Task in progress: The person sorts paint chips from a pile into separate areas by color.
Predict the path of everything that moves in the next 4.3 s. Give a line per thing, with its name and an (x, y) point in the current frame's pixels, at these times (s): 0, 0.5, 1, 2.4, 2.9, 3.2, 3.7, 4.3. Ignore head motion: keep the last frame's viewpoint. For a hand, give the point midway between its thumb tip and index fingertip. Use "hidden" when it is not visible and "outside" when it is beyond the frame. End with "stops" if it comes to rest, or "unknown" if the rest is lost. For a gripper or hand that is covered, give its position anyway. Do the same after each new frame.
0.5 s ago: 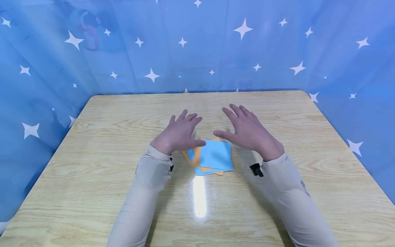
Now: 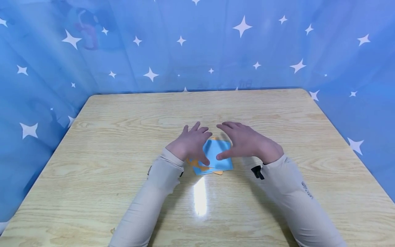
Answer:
blue square paint chip: (216, 155) (217, 154) (217, 154) (214, 129) (214, 128) (219, 127) (248, 125) (268, 136)
left hand: (216, 149) (216, 156) (216, 156) (214, 132) (214, 131) (217, 132) (247, 132) (267, 144)
right hand: (222, 141) (221, 153) (223, 155) (222, 131) (224, 130) (229, 133) (257, 132) (275, 143)

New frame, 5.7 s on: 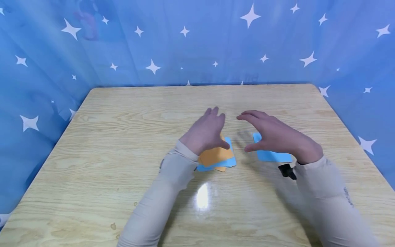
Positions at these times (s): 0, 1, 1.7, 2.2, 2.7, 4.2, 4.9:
orange square paint chip: (214, 152) (214, 150) (214, 150) (214, 146) (205, 137) (143, 144) (146, 146)
left hand: (232, 133) (214, 156) (212, 155) (209, 152) (200, 144) (143, 147) (152, 147)
right hand: (247, 134) (219, 153) (218, 151) (219, 148) (212, 141) (151, 147) (158, 145)

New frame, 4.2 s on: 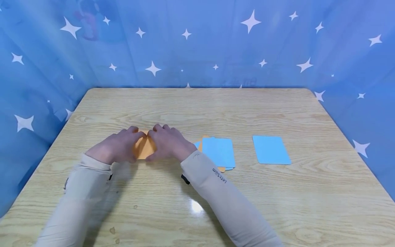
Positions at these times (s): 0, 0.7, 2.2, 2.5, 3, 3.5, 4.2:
left hand: (144, 149) (153, 148) (219, 150) (218, 153) (217, 156) (218, 155) (213, 149)
right hand: (152, 149) (159, 146) (225, 146) (226, 152) (226, 155) (225, 154) (224, 149)

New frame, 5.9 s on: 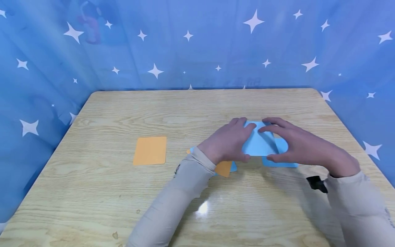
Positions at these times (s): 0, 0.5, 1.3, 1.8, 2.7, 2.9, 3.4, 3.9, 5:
blue square paint chip: (259, 139) (282, 147) (280, 154) stops
orange square paint chip: (216, 158) (216, 158) (216, 158) (216, 158) (216, 158) (216, 158) (216, 158) (217, 157) (218, 147)
left hand: (258, 141) (281, 152) (279, 161) (272, 158) (209, 141) unknown
right hand: (268, 146) (292, 154) (287, 161) (270, 150) (232, 139) (229, 142) (226, 157) (226, 159) (228, 152)

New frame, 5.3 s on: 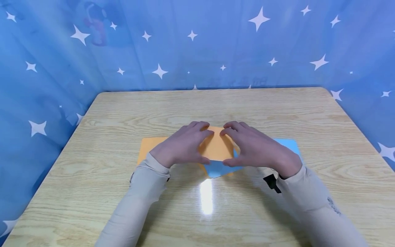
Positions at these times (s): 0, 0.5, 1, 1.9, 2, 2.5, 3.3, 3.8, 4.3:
orange square paint chip: (217, 143) (185, 144) (162, 150) (154, 157) stops
left hand: (216, 149) (186, 149) (164, 154) (157, 162) (157, 162) (158, 162) (201, 149) (219, 155) (224, 166)
right hand: (227, 150) (195, 149) (172, 154) (165, 162) (164, 162) (166, 162) (218, 149) (234, 149) (230, 160)

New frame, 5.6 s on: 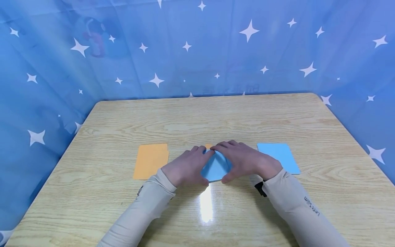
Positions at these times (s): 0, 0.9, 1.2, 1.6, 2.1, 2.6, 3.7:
blue square paint chip: (216, 165) (216, 155) (220, 152) (247, 150) (278, 153) (284, 161) (281, 160)
left hand: (217, 168) (212, 163) (219, 160) (244, 159) (275, 162) (282, 172) (260, 160)
right hand: (221, 164) (223, 162) (230, 157) (255, 157) (285, 160) (291, 166) (271, 156)

